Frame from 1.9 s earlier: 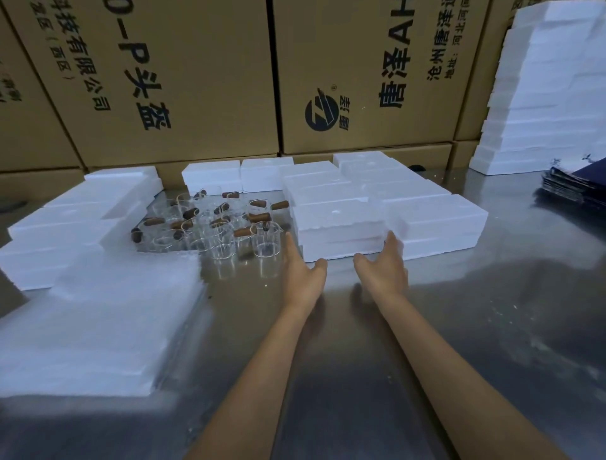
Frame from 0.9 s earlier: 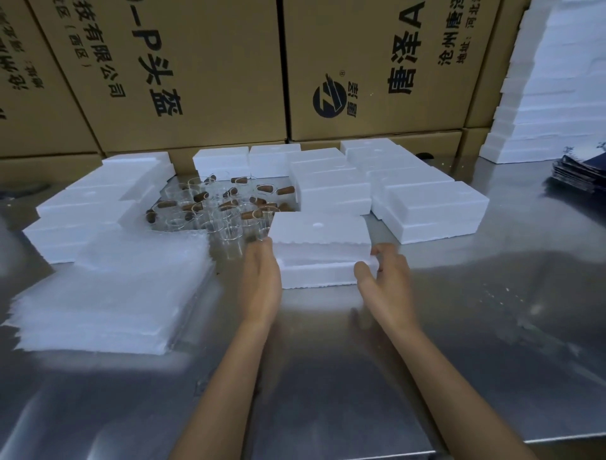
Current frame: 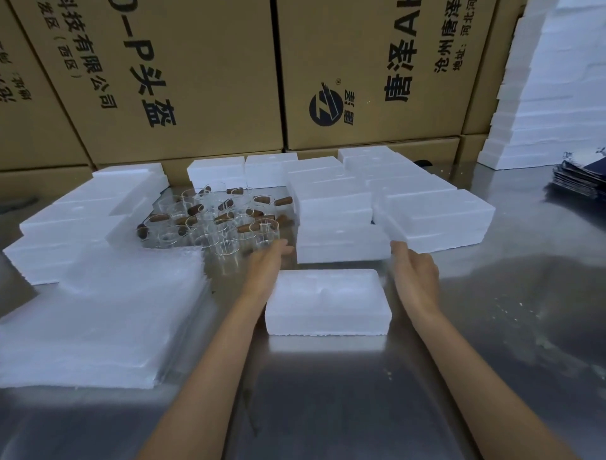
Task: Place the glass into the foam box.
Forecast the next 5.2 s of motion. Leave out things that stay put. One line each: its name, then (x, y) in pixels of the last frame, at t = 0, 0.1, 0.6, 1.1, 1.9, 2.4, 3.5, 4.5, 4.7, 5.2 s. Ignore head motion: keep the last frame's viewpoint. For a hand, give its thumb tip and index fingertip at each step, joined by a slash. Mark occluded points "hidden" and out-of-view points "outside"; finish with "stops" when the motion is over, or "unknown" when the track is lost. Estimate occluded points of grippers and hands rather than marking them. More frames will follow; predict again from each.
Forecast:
white foam box base: (328, 304) (328, 304) (317, 302) (297, 288) stops
white foam box lid: (342, 242) (325, 242) stops
glass cup with wooden handle: (266, 233) (266, 233) (264, 239) (273, 223) (295, 226) (295, 224) (304, 228) (309, 234) (302, 236) (302, 238)
left hand: (284, 241)/(297, 247) (268, 240)/(274, 241) (272, 244)/(269, 242) (259, 220)/(260, 218) (291, 247)/(275, 212) (297, 242)/(280, 203) (310, 244)/(295, 206) (327, 270)/(298, 211) (312, 257)/(290, 214) (308, 257)/(291, 214)
right hand: (399, 243)/(398, 275) (405, 246)/(400, 271) (336, 283)/(340, 268) (294, 262)/(325, 211) (289, 243)/(314, 224) (286, 244)/(317, 216) (303, 235)/(316, 231) (343, 229)/(339, 233) (336, 235)/(332, 232) (336, 240)/(333, 234)

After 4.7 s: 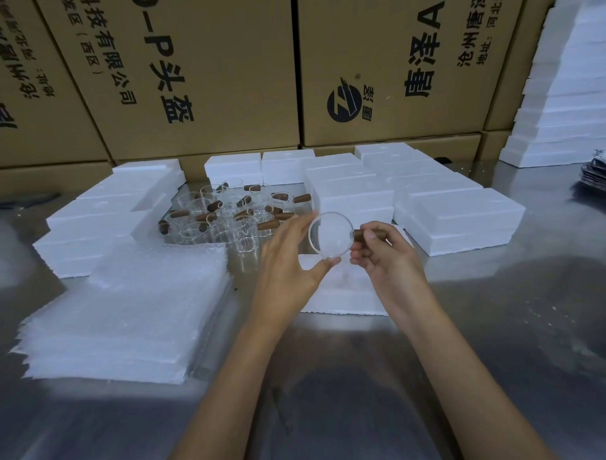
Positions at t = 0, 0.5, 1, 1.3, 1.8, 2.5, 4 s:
glass cup with wooden handle: (331, 234) (330, 237) (331, 229) (328, 234) (332, 225) (337, 226) (305, 241)
bubble wrap pouch: (126, 297) (126, 297) (126, 297) (126, 297) (126, 297) (136, 295) (290, 227)
left hand: (339, 256)/(317, 212) (334, 256)/(317, 212) (339, 255)/(317, 215) (338, 234)/(315, 220) (349, 249)/(316, 212) (201, 291)/(180, 294) (284, 221)/(295, 228)
right hand: (364, 234)/(359, 231) (362, 239)/(360, 233) (362, 236)/(359, 231) (363, 225)/(357, 240) (355, 229)/(341, 254) (351, 243)/(348, 248) (323, 261)/(325, 265)

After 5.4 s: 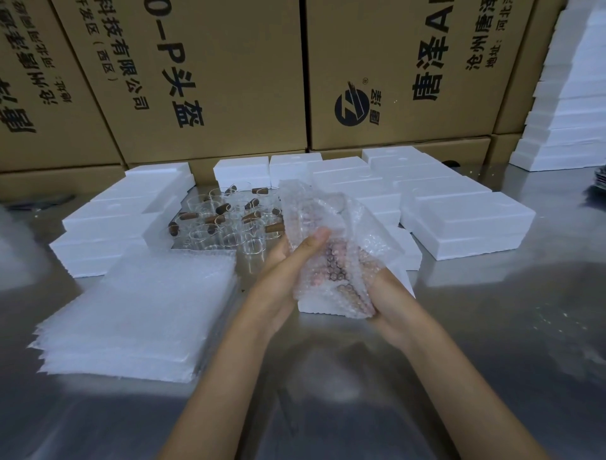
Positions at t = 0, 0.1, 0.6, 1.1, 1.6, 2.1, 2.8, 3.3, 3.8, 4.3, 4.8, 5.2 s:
glass cup with wooden handle: (329, 228) (329, 226) (331, 227) (318, 237) (312, 243) (337, 270) (325, 291) (320, 304) (315, 305) (324, 307) (324, 301) (326, 248)
bubble wrap pouch: (336, 247) (335, 245) (345, 242) (331, 242) (335, 223) (348, 254) (325, 280) (318, 307) (313, 306) (324, 307) (326, 301) (330, 248)
left hand: (333, 237)/(317, 222) (328, 233)/(307, 213) (312, 214)/(313, 212) (312, 228)/(305, 221) (301, 224)/(303, 218) (335, 294)/(328, 253) (314, 288)/(325, 262) (315, 289)/(321, 289) (301, 266)/(317, 274) (318, 288)/(324, 296) (333, 322)/(321, 276) (330, 260)/(312, 217)
right hand: (334, 248)/(311, 246) (330, 249)/(309, 246) (353, 288)/(332, 276) (354, 252)/(342, 247) (334, 243)/(325, 250) (363, 262)/(380, 275) (334, 275)/(340, 254) (330, 286)/(326, 305) (329, 294)/(336, 313) (357, 268)/(340, 281) (357, 284)/(357, 299) (358, 258)/(354, 241)

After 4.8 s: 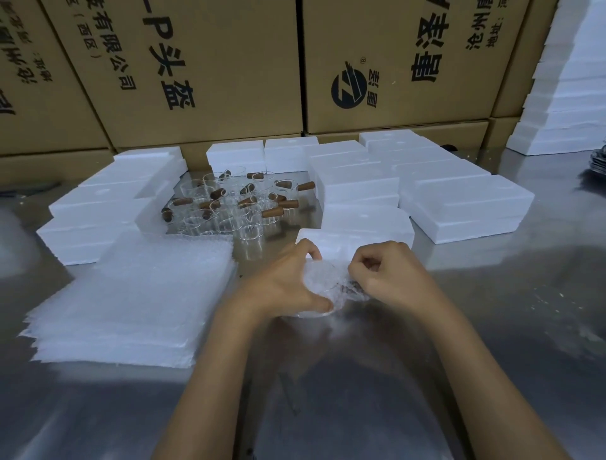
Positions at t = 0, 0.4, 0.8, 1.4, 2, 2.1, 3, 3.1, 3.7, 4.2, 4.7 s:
white foam box base: (343, 252) (343, 252) (343, 252) (343, 252) (343, 252) (343, 252) (373, 278) (372, 280) (373, 280) (374, 280) (369, 279)
white foam box lid: (366, 221) (366, 221) (366, 221) (366, 220) (375, 207) (380, 196) (365, 240) stops
glass cup with wooden handle: (324, 285) (325, 232) (324, 241) (339, 248) (339, 248) (339, 248) hidden hidden hidden hidden hidden
bubble wrap pouch: (326, 285) (330, 231) (329, 240) (345, 248) (345, 248) (345, 248) hidden hidden hidden hidden hidden
left hand: (333, 305)/(320, 260) (329, 243)/(311, 199) (327, 252)/(308, 219) (298, 233)/(304, 223) (294, 219)/(309, 214) (290, 214)/(308, 205) (318, 231)/(311, 215) (320, 231)/(316, 219) (322, 230)/(318, 223) stops
right hand: (357, 267)/(358, 282) (358, 242)/(354, 224) (361, 243)/(354, 229) (399, 226)/(395, 222) (413, 216)/(397, 216) (418, 208)/(405, 202) (405, 227)/(411, 226) (404, 226)/(408, 225) (402, 227)/(404, 221) stops

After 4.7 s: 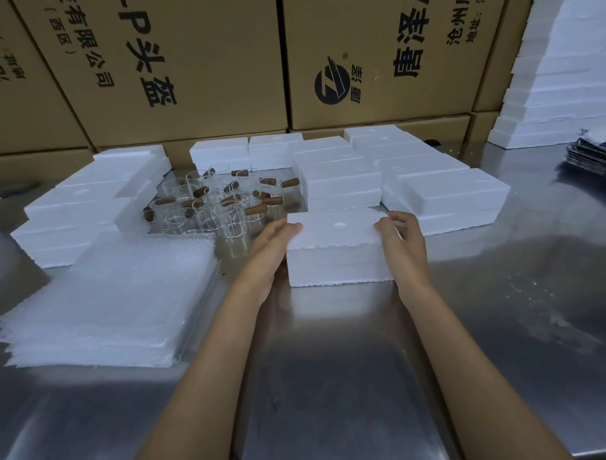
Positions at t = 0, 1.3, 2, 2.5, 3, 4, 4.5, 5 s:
white foam box base: (341, 272) (235, 227) outside outside outside outside stops
white foam box lid: (339, 235) (225, 193) outside outside outside outside stops
white foam box base: (57, 256) (57, 256) (57, 256) (57, 256) (57, 256) (57, 256) (54, 245) (81, 201)
white foam box lid: (62, 233) (62, 233) (62, 233) (62, 233) (62, 233) (62, 233) (59, 220) (79, 169)
left hand: (302, 226)/(302, 221) (237, 186)/(171, 198) outside outside (45, 285)/outside (53, 203)/(38, 213) unknown
right hand: (381, 220)/(384, 214) (329, 220)/(320, 231) (319, 249)/(311, 255) (317, 247)/(307, 255) (315, 249)/(305, 257) (122, 218)/(130, 235) (94, 222)/(121, 227) (109, 165)/(130, 188)

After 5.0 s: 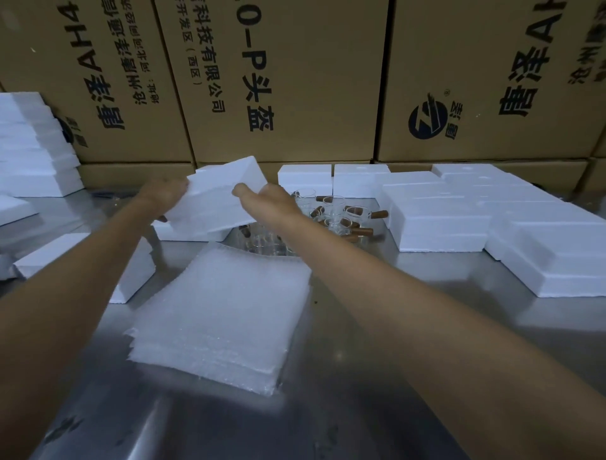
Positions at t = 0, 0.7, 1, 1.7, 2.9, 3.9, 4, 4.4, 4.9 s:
white foam box base: (214, 214) (487, 347) (504, 351) stops
white foam box lid: (210, 185) (451, 284) (469, 272) (444, 264) (506, 272) stops
glass cup with wooden handle: (333, 238) (333, 238) (333, 238) (333, 238) (407, 232) (432, 255) (441, 257) (439, 255) (447, 258)
left hand: (187, 177)/(183, 195) (385, 255)/(366, 269) (392, 244)/(387, 262) (379, 255)/(380, 265) (400, 232)/(391, 226) (433, 276)/(427, 231) (436, 277)/(429, 232) (422, 280)/(418, 234) (442, 285)/(435, 226)
right hand: (236, 184)/(247, 206) (486, 268)/(486, 299) (499, 260)/(501, 293) (496, 274)/(496, 295) (435, 274)/(465, 244) (440, 271)/(434, 255) (452, 273)/(435, 256) (414, 277)/(463, 250) (470, 261)/(431, 270)

